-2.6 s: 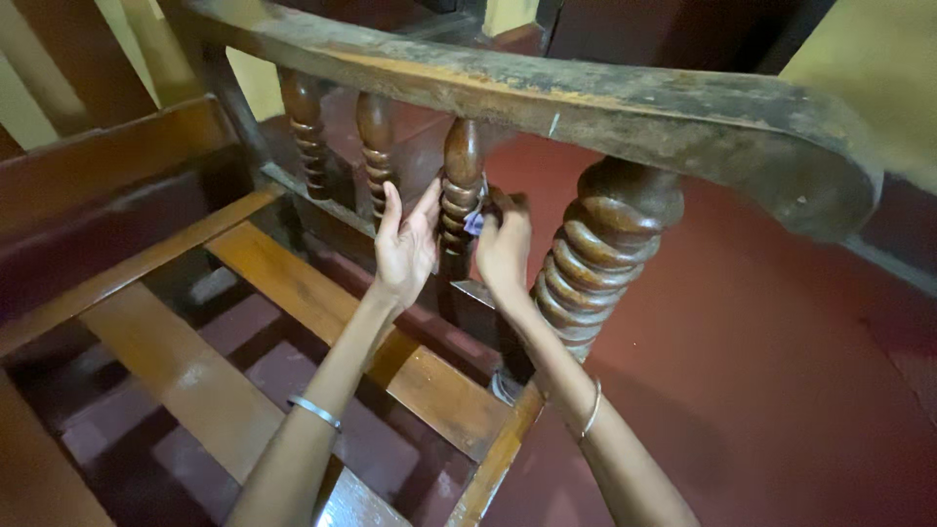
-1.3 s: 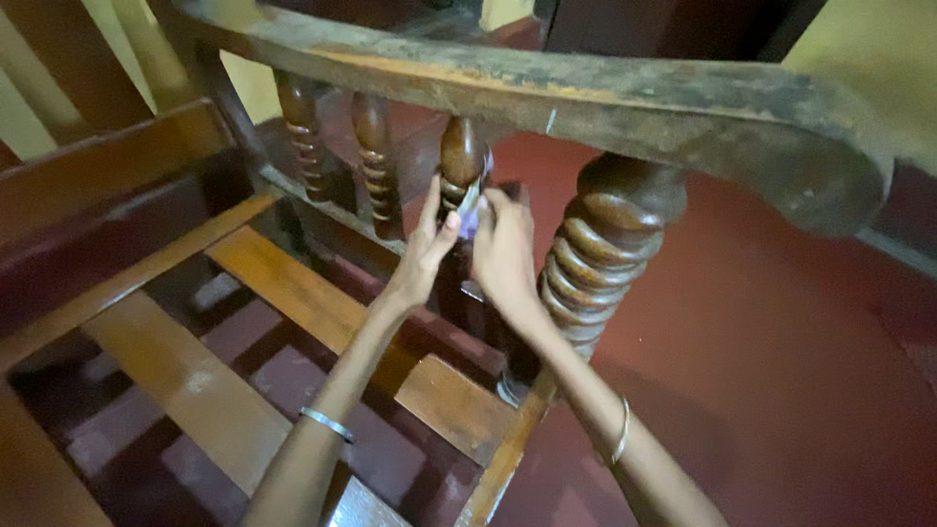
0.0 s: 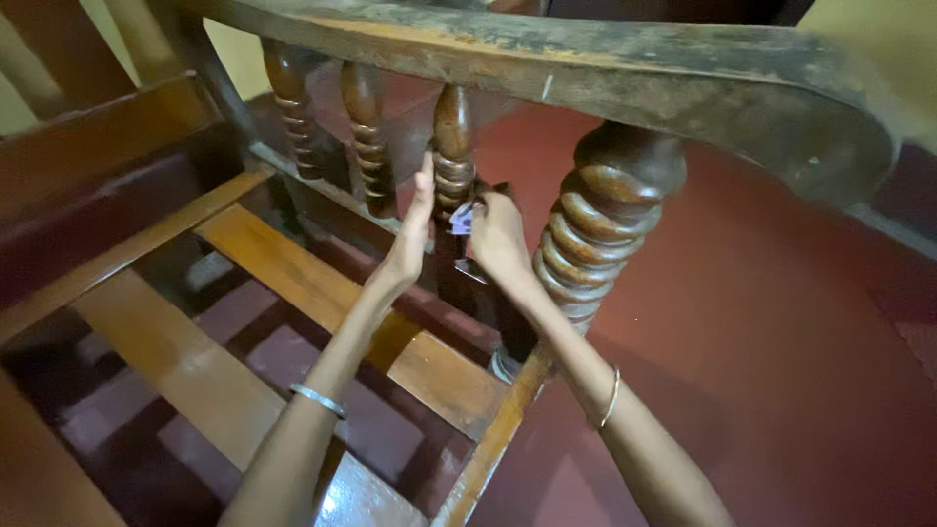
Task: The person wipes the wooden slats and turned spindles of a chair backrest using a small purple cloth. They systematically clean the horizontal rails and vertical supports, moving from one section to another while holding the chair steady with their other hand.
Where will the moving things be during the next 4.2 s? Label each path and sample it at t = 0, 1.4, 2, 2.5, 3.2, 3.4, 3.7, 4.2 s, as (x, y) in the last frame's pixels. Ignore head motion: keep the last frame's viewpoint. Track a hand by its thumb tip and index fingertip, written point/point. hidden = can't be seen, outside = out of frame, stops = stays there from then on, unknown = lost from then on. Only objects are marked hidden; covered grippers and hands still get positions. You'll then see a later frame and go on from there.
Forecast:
small purple and white floral cloth: (463, 218) (455, 257) (456, 266) (459, 258) (468, 257) (441, 225) (466, 255) (469, 192)
left hand: (416, 187)/(425, 160) (418, 195)/(434, 191) (413, 185)/(433, 183) (378, 181)/(430, 194) (364, 180)/(422, 179) (362, 182)/(423, 174) (377, 180)/(432, 174) (401, 189)/(426, 160)
right hand: (477, 208)/(469, 208) (475, 257)/(468, 238) (465, 261)/(464, 251) (477, 249)/(476, 227) (485, 267)/(475, 230) (459, 264)/(443, 226) (482, 252)/(471, 227) (483, 215)/(491, 161)

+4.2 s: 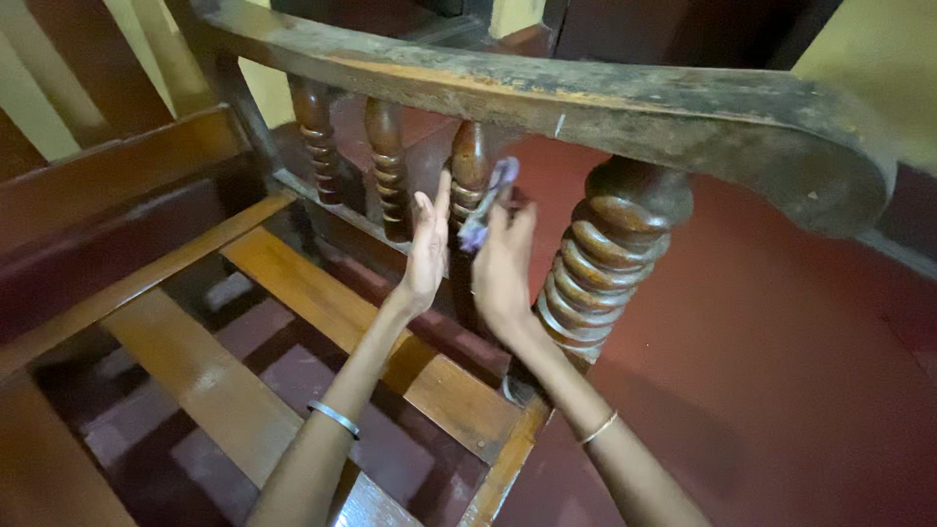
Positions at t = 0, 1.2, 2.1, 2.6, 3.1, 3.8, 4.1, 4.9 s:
small purple and white floral cloth: (486, 206) (476, 168) (471, 157) (464, 157) (468, 145) (468, 258) (481, 193) (479, 176)
left hand: (420, 203)/(444, 175) (392, 187)/(418, 149) (385, 185)/(410, 152) (393, 187)/(417, 161) (395, 185)/(417, 160) (408, 186)/(450, 179) (409, 181)/(458, 182) (347, 180)/(422, 164)
right hand: (499, 229)/(507, 177) (455, 178)/(505, 136) (457, 156)/(497, 124) (468, 159)/(506, 123) (468, 137)/(495, 126) (461, 273)/(487, 231) (470, 229)/(503, 182) (440, 211)/(437, 167)

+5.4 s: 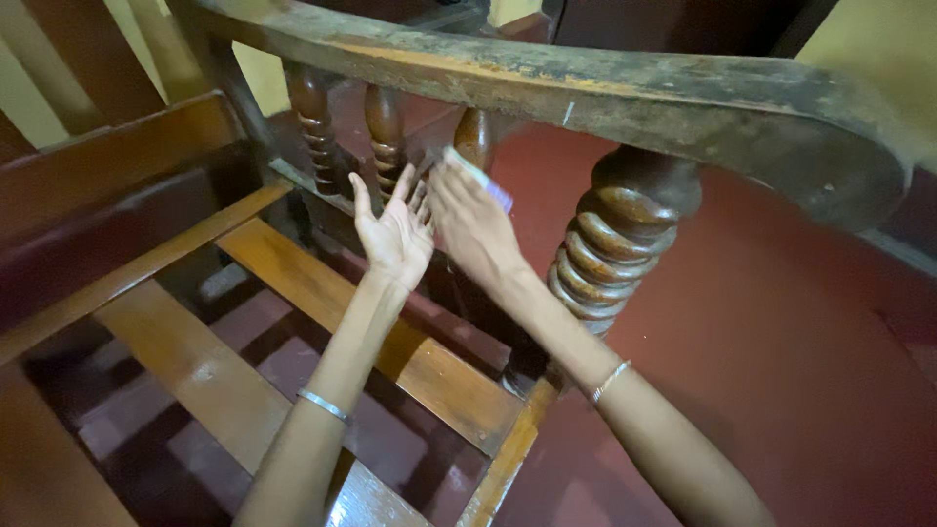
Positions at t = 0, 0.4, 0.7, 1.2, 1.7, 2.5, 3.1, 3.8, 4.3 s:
small purple and white floral cloth: (479, 177) (471, 237) (468, 230) (494, 255) (482, 232) (490, 258) (479, 243) stops
left hand: (347, 178)/(416, 160) (357, 176)/(423, 158) (399, 174)/(444, 179) (434, 190)/(467, 197) (447, 197)/(472, 196) (450, 208)/(453, 191) (440, 204)/(450, 190) (451, 208)/(448, 189) (448, 203)/(444, 186)
right hand: (447, 210)/(436, 171) (455, 278)/(447, 255) (463, 279)/(441, 252) (512, 235)/(517, 237) (478, 255)/(480, 245) (500, 240)/(491, 235) (487, 241)/(486, 234) (492, 212)/(486, 214) (492, 226)/(482, 205)

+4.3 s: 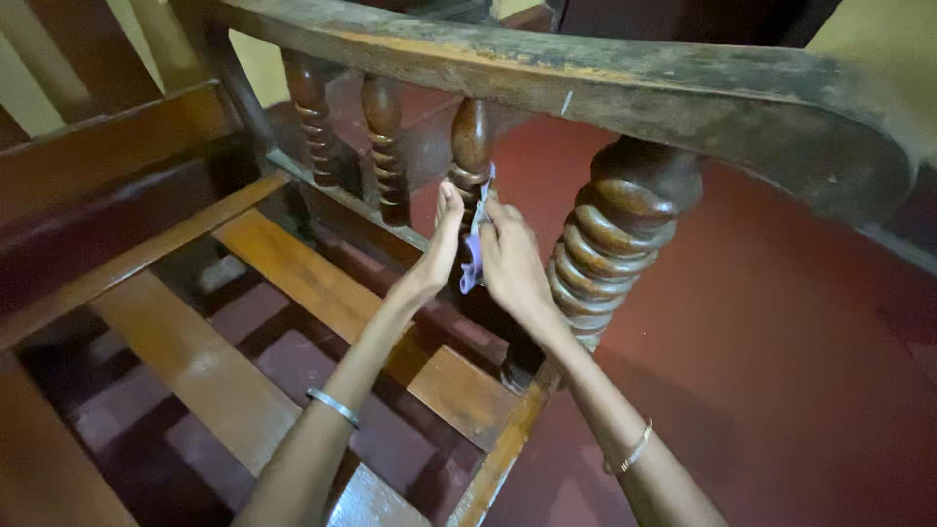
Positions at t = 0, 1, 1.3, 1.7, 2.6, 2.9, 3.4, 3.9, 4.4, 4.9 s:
small purple and white floral cloth: (474, 242) (466, 214) (482, 142) (498, 142) (484, 133) (460, 222) (484, 258) (477, 267) (475, 261) (454, 292)
left hand: (446, 194)/(442, 177) (440, 192)/(441, 159) (413, 178)/(437, 158) (376, 174)/(412, 152) (373, 172)/(404, 150) (373, 168)/(413, 148) (431, 179)/(461, 185) (436, 194)/(451, 192) (438, 195)/(447, 186) (427, 168)/(460, 218)
right hand: (490, 217)/(479, 196) (480, 186)/(478, 194) (469, 175)/(489, 136) (467, 198)/(448, 149) (470, 187)/(446, 146) (446, 267)/(437, 243) (481, 282)/(474, 272) (489, 253)/(483, 253) (482, 244)/(475, 238) (518, 242)/(494, 238)

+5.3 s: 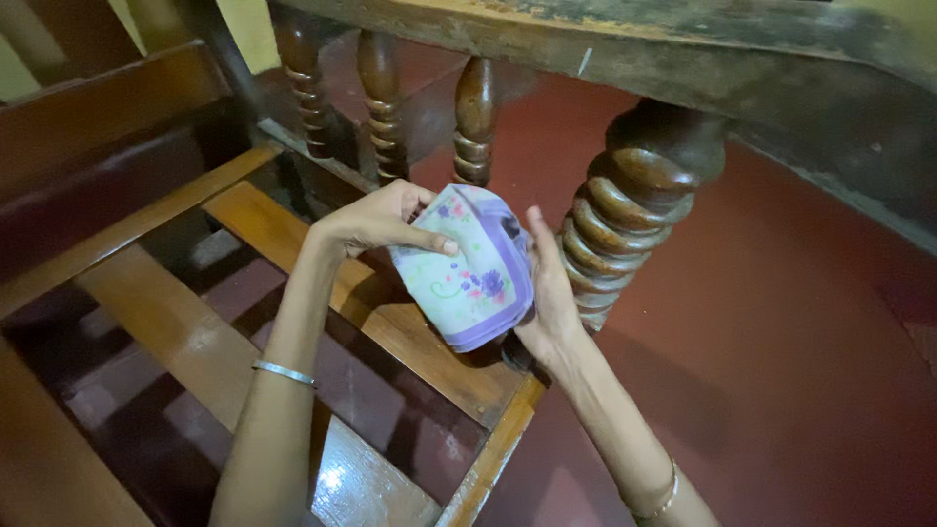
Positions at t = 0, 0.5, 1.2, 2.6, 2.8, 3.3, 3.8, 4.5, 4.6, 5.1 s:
small purple and white floral cloth: (466, 268) (461, 256) (502, 250) (452, 97) (447, 103) (461, 118) (459, 102) (461, 127) (456, 143) (465, 157)
left hand: (449, 255)/(462, 232) (425, 206)/(444, 210) (484, 246)/(493, 230) (372, 118)/(454, 112) (358, 118)/(436, 115) (355, 120)/(414, 112) (358, 117)/(413, 108) (370, 132)/(420, 130) stops
right hand: (528, 221)/(486, 225) (518, 263)/(512, 271) (503, 251)/(517, 228) (456, 127)/(511, 81) (471, 85)/(501, 109) (444, 76)/(451, 82) (445, 75)/(538, 50) (441, 129)/(443, 134) (439, 142)/(444, 153) (444, 152)/(469, 136)

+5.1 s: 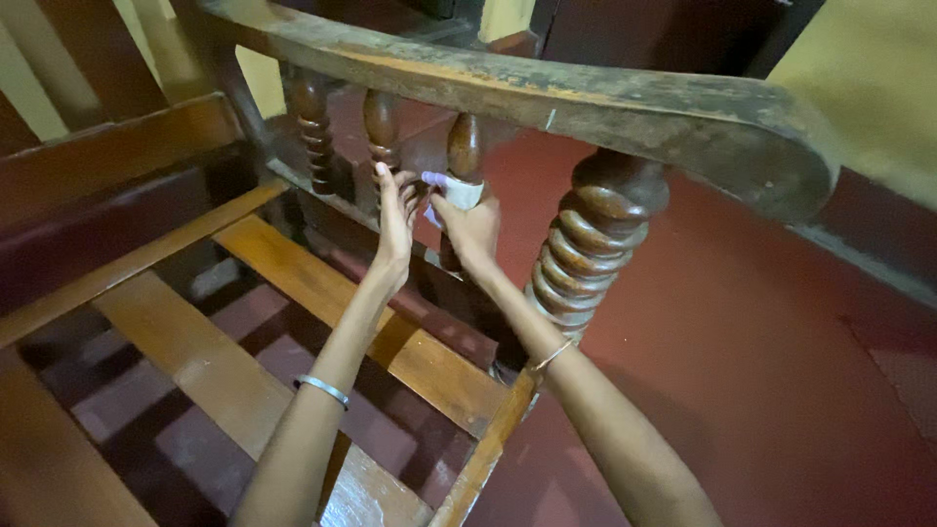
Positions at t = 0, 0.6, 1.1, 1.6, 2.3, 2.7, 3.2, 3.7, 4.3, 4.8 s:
small purple and white floral cloth: (454, 192) (456, 197) (451, 209) (450, 230) (453, 240) (453, 243) (452, 236) (449, 248) (456, 228) (459, 217)
left hand: (377, 171)/(411, 168) (381, 170)/(409, 164) (437, 207)/(438, 191) (435, 230)/(431, 219) (439, 237)/(432, 225) (437, 237)/(433, 223) (427, 228)/(429, 207) (424, 203)/(423, 198) stops
right hand: (436, 187)/(458, 174) (437, 202)/(444, 192) (438, 218)/(448, 201) (436, 245)/(443, 235) (442, 247)/(483, 227) (478, 236)/(492, 233) (436, 247)/(461, 218) (442, 261)/(445, 249) (443, 245)/(447, 235) (444, 226)/(454, 212)

